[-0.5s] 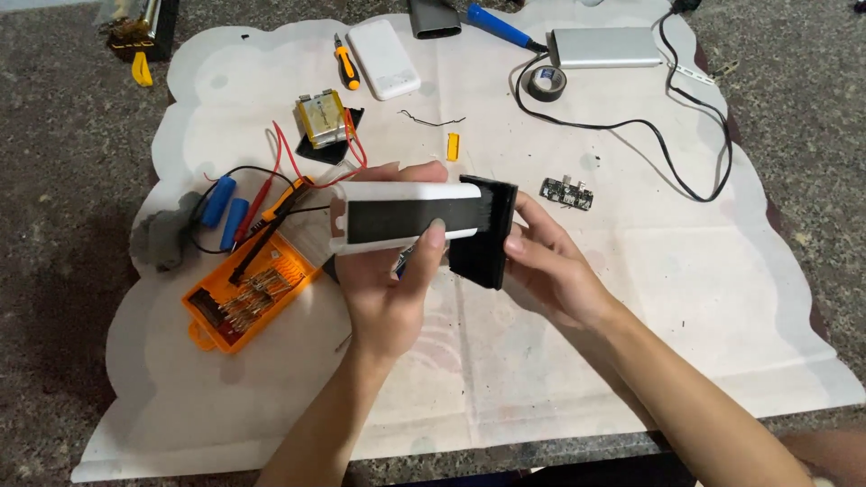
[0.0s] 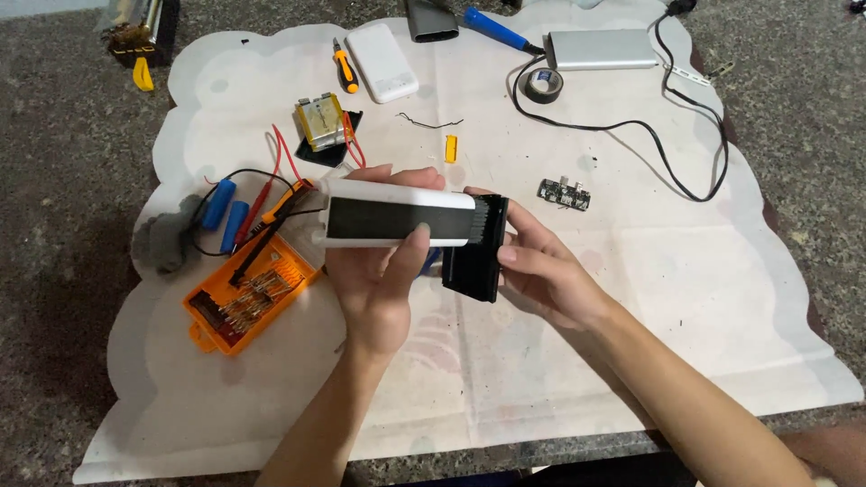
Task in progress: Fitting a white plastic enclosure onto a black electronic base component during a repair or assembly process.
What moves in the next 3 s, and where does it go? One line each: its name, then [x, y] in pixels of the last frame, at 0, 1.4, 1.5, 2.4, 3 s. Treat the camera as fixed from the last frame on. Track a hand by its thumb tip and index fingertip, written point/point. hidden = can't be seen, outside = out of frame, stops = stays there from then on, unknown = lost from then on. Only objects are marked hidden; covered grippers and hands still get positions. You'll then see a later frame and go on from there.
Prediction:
white plastic enclosure with dark stripe: [401, 216] [407, 214] [419, 226] [411, 201] [414, 203]
black plastic base: [476, 249] [479, 253] [481, 254] [482, 245] [503, 238]
left hand: [420, 230]/[392, 183] [436, 220]/[405, 179] [449, 230]/[424, 192] [440, 214]/[403, 173] [442, 220]/[405, 172]
right hand: [496, 251]/[465, 194] [498, 260]/[470, 199] [497, 262]/[471, 196] [504, 252]/[478, 195] [524, 250]/[496, 186]

